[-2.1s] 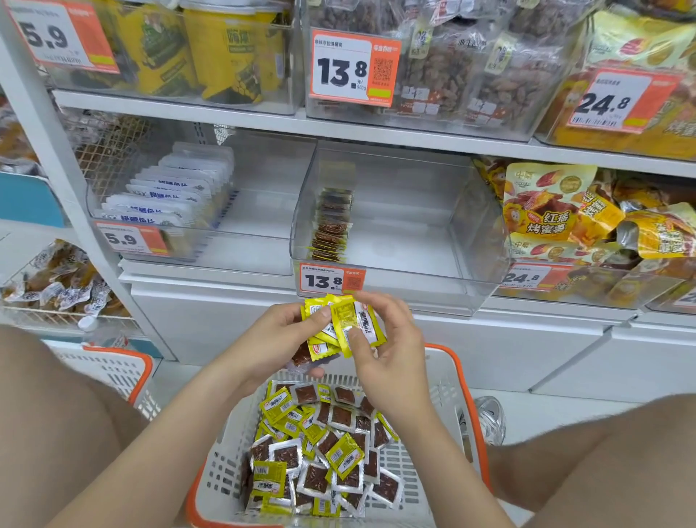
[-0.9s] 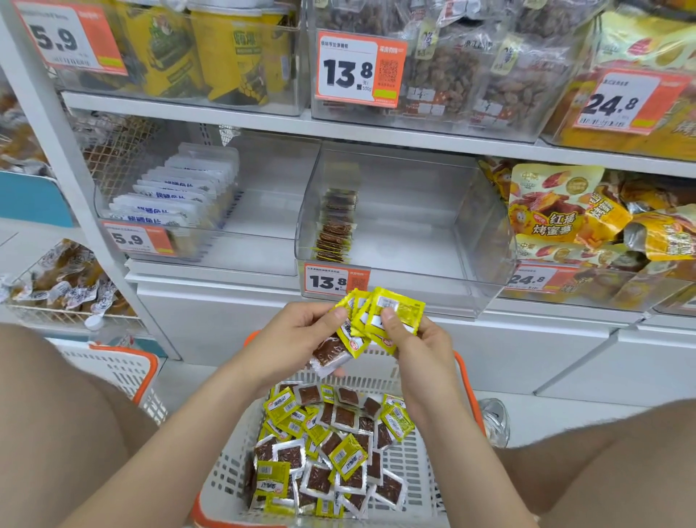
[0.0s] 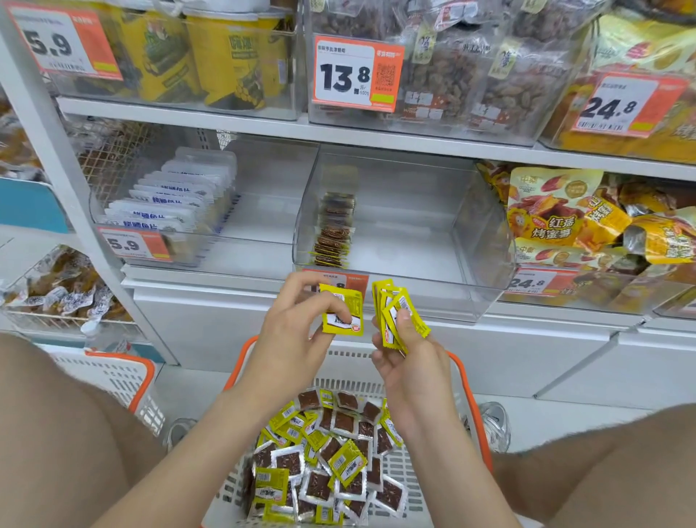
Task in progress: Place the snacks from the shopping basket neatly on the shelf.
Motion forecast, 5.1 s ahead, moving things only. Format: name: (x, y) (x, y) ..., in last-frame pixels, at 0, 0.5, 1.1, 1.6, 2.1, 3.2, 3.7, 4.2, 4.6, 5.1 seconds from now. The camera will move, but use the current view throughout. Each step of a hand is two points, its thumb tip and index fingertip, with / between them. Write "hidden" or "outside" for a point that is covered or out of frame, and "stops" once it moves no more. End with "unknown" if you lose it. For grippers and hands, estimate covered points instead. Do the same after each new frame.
bunch of yellow snack packets: (389, 316) (354, 314) (330, 320) (342, 338) (358, 314) (341, 273) (377, 217) (379, 283) (383, 293) (380, 292)
left hand: (323, 329)/(349, 319) (348, 331)/(340, 284) (352, 318)/(335, 288) (351, 340)/(368, 325) (380, 303)/(391, 288) (347, 223)/(362, 237) (373, 201)/(367, 205) (326, 270)/(346, 246) (327, 270)/(356, 265) (332, 263)/(351, 261)
right hand: (400, 312)/(389, 312) (359, 322)/(363, 302) (308, 369)/(363, 279) (310, 387)/(333, 295) (333, 346)/(348, 257) (330, 298)/(342, 240) (384, 211)/(388, 194) (386, 258)/(391, 256) (389, 269)/(389, 265) (387, 276)/(384, 267)

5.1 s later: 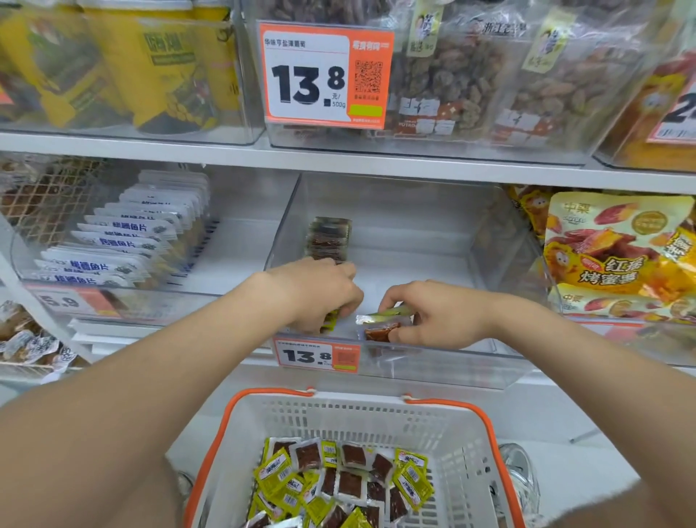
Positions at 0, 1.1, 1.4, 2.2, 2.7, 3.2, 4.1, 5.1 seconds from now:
bunch of yellow snack packets: (385, 324) (316, 306) (324, 309) (315, 298) stops
bunch of yellow snack packets: hidden hidden hidden hidden (333, 526) (325, 495) (353, 458) (358, 485)
left hand: (318, 313)/(342, 310) (292, 281)/(298, 268) (311, 310)/(288, 316) unknown
right hand: (387, 333)/(383, 317) (299, 335)/(327, 310) (321, 307)/(347, 309) unknown

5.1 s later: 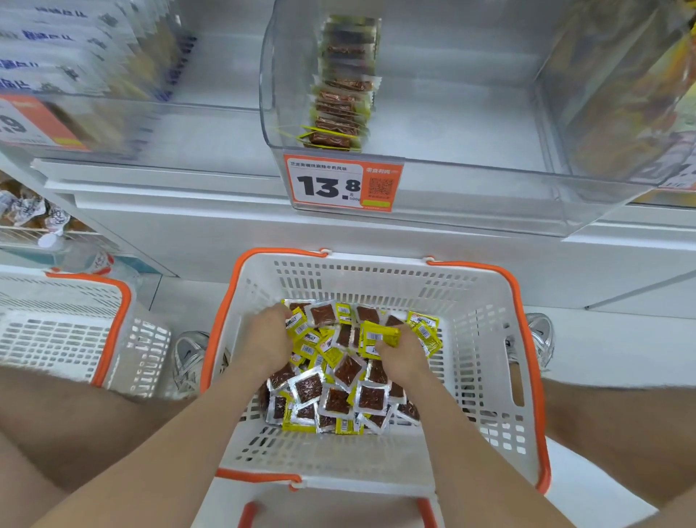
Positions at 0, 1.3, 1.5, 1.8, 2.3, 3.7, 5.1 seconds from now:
bunch of yellow snack packets: (377, 339) (361, 333) (353, 330) (349, 340) (355, 340) (335, 316) (333, 297)
left hand: (274, 336)/(286, 314) (344, 345)/(345, 330) (359, 338)/(353, 327) (350, 334)/(352, 315) (353, 331)/(353, 318) (334, 290)/(342, 291) (325, 288)/(326, 265)
right hand: (379, 338)/(391, 323) (367, 334)/(361, 334) (352, 339)/(339, 336) (426, 337)/(428, 327) (417, 352)/(420, 328) (348, 335)/(359, 312) (383, 301)/(378, 263)

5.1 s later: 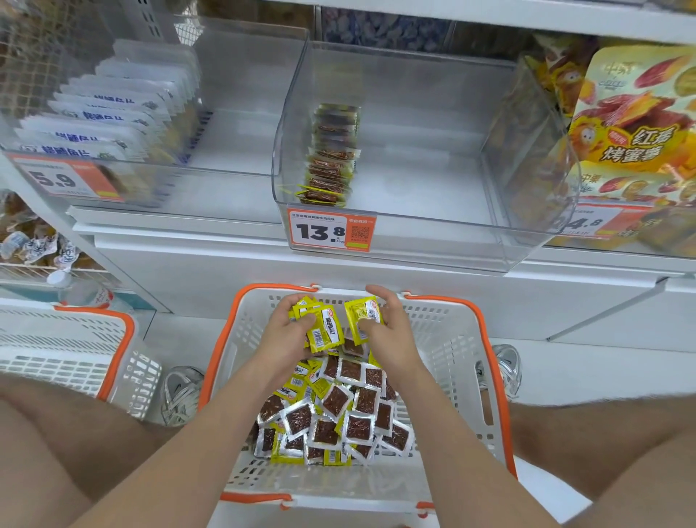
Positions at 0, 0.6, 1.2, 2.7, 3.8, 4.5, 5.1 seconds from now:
bunch of yellow snack packets: (321, 326) (340, 326) (349, 303) (341, 297) (328, 341) (320, 305) (349, 280)
left hand: (314, 318)/(315, 297) (335, 316)/(344, 294) (357, 287)/(347, 264) (330, 288)/(336, 254) (315, 318)/(338, 323) (303, 297)/(331, 259) (279, 252)/(295, 240)
right hand: (365, 328)/(360, 295) (362, 332)/(359, 301) (364, 295)/(363, 306) (352, 293)/(350, 284) (344, 336)/(338, 323) (335, 321)/(333, 278) (375, 284)/(377, 267)

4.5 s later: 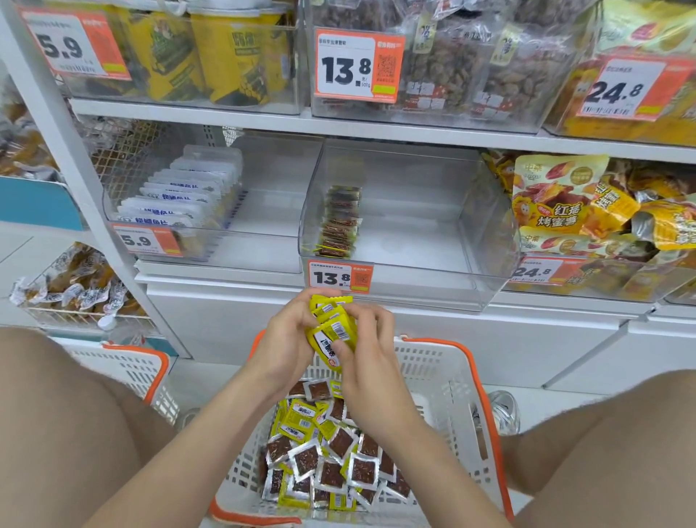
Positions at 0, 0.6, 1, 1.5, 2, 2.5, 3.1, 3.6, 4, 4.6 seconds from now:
bunch of yellow snack packets: (332, 329) (353, 312) (358, 306) (358, 307) (335, 327) (361, 303) (369, 255) (374, 196) (366, 195) (376, 215)
left hand: (320, 321)/(340, 296) (302, 290)/(314, 282) (296, 288)/(294, 281) (319, 284)/(331, 280) (326, 274)/(338, 291) (357, 288)/(382, 279) (378, 249)/(400, 249) (381, 208)/(358, 169) (376, 164)/(390, 181) (376, 236)/(378, 164)
right hand: (343, 341)/(341, 308) (373, 315)/(375, 303) (377, 308)/(365, 296) (376, 311)/(372, 294) (332, 332)/(338, 295) (330, 344)/(365, 246) (354, 274)/(359, 225) (380, 214)/(384, 188) (361, 215)/(370, 185) (377, 233)/(366, 194)

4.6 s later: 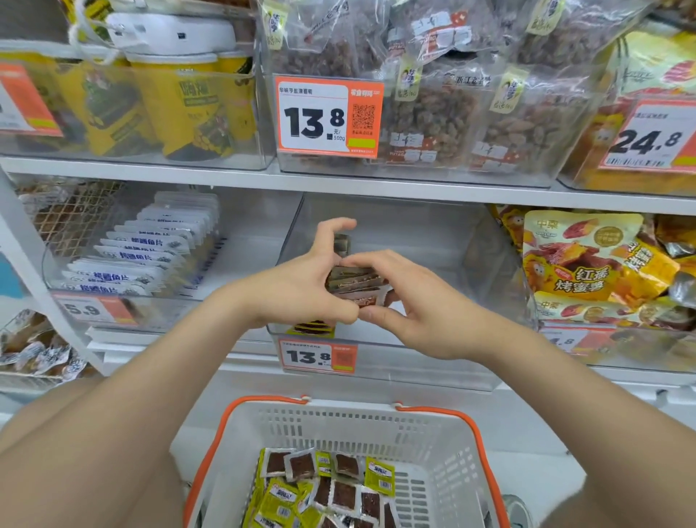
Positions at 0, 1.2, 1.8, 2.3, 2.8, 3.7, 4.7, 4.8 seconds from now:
bunch of yellow snack packets: (358, 286) (368, 325) (335, 324) (312, 323) (310, 331) stops
left hand: (358, 313)/(360, 223) (306, 333)/(342, 283) (304, 293)/(325, 305) (281, 286)/(279, 228) (293, 293)/(286, 249) (290, 285)/(269, 233) (288, 288)/(282, 245) (290, 286)/(281, 244)
right hand: (360, 309)/(345, 260) (372, 338)/(362, 313) (337, 340)/(341, 316) (338, 350)/(341, 339) (346, 271)/(345, 282) (306, 282)/(321, 309) (289, 299)/(315, 325) (289, 295)/(307, 317)

